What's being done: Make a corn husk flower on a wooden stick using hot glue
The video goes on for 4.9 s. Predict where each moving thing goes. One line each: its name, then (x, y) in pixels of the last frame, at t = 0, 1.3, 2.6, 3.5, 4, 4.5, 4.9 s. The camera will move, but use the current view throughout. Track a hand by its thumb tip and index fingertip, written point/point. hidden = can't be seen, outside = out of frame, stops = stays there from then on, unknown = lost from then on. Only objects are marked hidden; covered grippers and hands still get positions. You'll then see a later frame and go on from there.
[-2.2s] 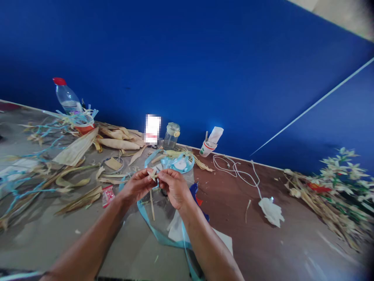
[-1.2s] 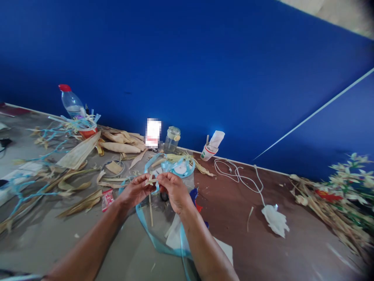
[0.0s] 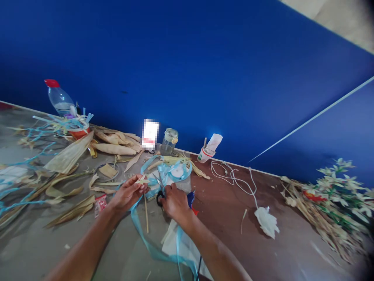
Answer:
small corn husk flower: (143, 181) (144, 184) (144, 185) (145, 185) stops
black-handled scissors: (162, 191) (167, 187) (168, 205) (169, 205) (172, 206) (175, 207) (171, 184)
right hand: (162, 197)/(166, 192) (171, 194)/(170, 189) (170, 220)/(165, 208) (170, 220)/(166, 212) unknown

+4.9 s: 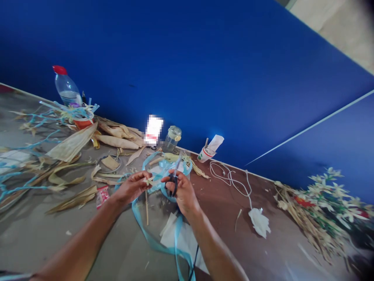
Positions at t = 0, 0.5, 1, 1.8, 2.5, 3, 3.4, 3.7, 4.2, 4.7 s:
black-handled scissors: (175, 179) (166, 177) (174, 194) (169, 203) (170, 203) (174, 206) (174, 203) (172, 203) stops
right hand: (168, 183)/(171, 172) (156, 184)/(163, 172) (170, 205)/(168, 196) (169, 216)/(163, 210) (168, 215)/(163, 209) (173, 218)/(169, 210) (174, 217)/(168, 210) (171, 216)/(166, 209) (170, 216)/(165, 210) (170, 214)/(166, 209)

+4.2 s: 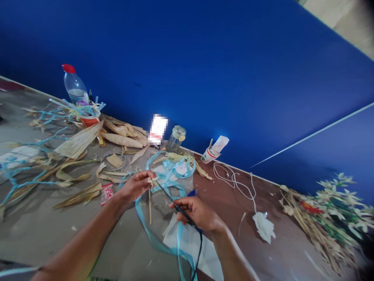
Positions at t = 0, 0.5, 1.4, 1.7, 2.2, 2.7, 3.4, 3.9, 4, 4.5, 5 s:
black-handled scissors: (174, 203) (174, 203) (175, 205) (175, 206) (176, 207) (176, 208) (176, 207) (177, 208) (177, 208) (177, 208) (182, 197)
right hand: (173, 216)/(168, 210) (174, 214)/(169, 209) (177, 217)/(171, 212) (178, 215)/(171, 214) (178, 217)/(171, 215) (179, 220)/(172, 216) (179, 213)/(172, 214) (178, 216)/(172, 214) (178, 218)/(172, 215) (179, 219)/(174, 216) (181, 207)/(177, 202)

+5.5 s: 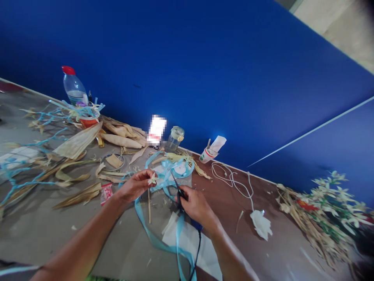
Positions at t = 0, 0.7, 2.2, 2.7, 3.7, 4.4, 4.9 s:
small corn husk flower: (153, 180) (151, 178) (143, 165) (144, 167) (152, 171) (148, 165) (148, 168)
black-handled scissors: (179, 191) (175, 184) (176, 188) (176, 188) hidden hidden hidden
left hand: (151, 182)/(152, 179) (150, 181)/(151, 178) (145, 170)/(142, 168) (146, 171)/(143, 167) (154, 177)/(153, 175) (151, 171)/(151, 171) (152, 170)/(154, 173)
right hand: (177, 197)/(175, 192) (177, 190)/(178, 178) (155, 189)/(152, 189) (154, 193)/(152, 192) (167, 180)/(170, 181) (166, 180)/(164, 182) (162, 183)/(161, 184)

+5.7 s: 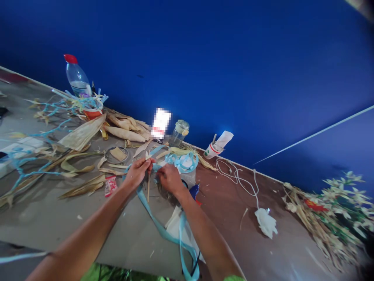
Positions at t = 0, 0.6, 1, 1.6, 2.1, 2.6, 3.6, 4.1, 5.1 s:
small corn husk flower: (148, 158) (149, 158) (154, 165) (154, 166) (158, 168) (159, 168) (156, 168) (155, 167) (153, 164)
left hand: (153, 160)/(155, 163) (154, 161)/(156, 164) (161, 168)/(161, 169) (162, 169)/(159, 170) (165, 172)/(162, 172) (165, 173)/(162, 172) (164, 171)/(160, 172) (164, 170)/(160, 172) (160, 167)/(157, 170)
right hand: (159, 172)/(157, 172) (160, 166)/(159, 168) (169, 164)/(172, 165) (171, 161)/(171, 163) (163, 169)/(163, 170) (166, 168)/(168, 168) (189, 181)/(187, 179) (188, 188)/(187, 185) (188, 192)/(185, 185)

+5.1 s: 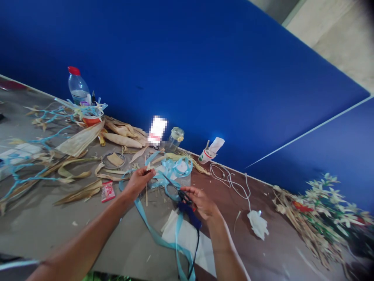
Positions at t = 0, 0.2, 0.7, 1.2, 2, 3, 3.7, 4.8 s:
small corn husk flower: (151, 169) (150, 169) (150, 170) (151, 169) (152, 170) (152, 170) (151, 170) (157, 175)
black-handled scissors: (180, 191) (179, 198) (167, 183) (155, 186) (155, 186) (155, 186) (160, 184) (177, 176)
left hand: (158, 172)/(154, 175) (156, 171)/(154, 175) (157, 170)/(154, 172) (155, 169)/(152, 171) (157, 172)/(154, 173) (157, 171)/(154, 174) (157, 171)/(154, 174) (163, 179)/(161, 181)
right hand: (185, 195)/(181, 189) (184, 202)/(177, 190) (161, 190)/(162, 179) (151, 191)/(152, 181) (151, 189)/(152, 180) (150, 191)/(151, 182) (155, 188)/(157, 179) (172, 176)/(177, 171)

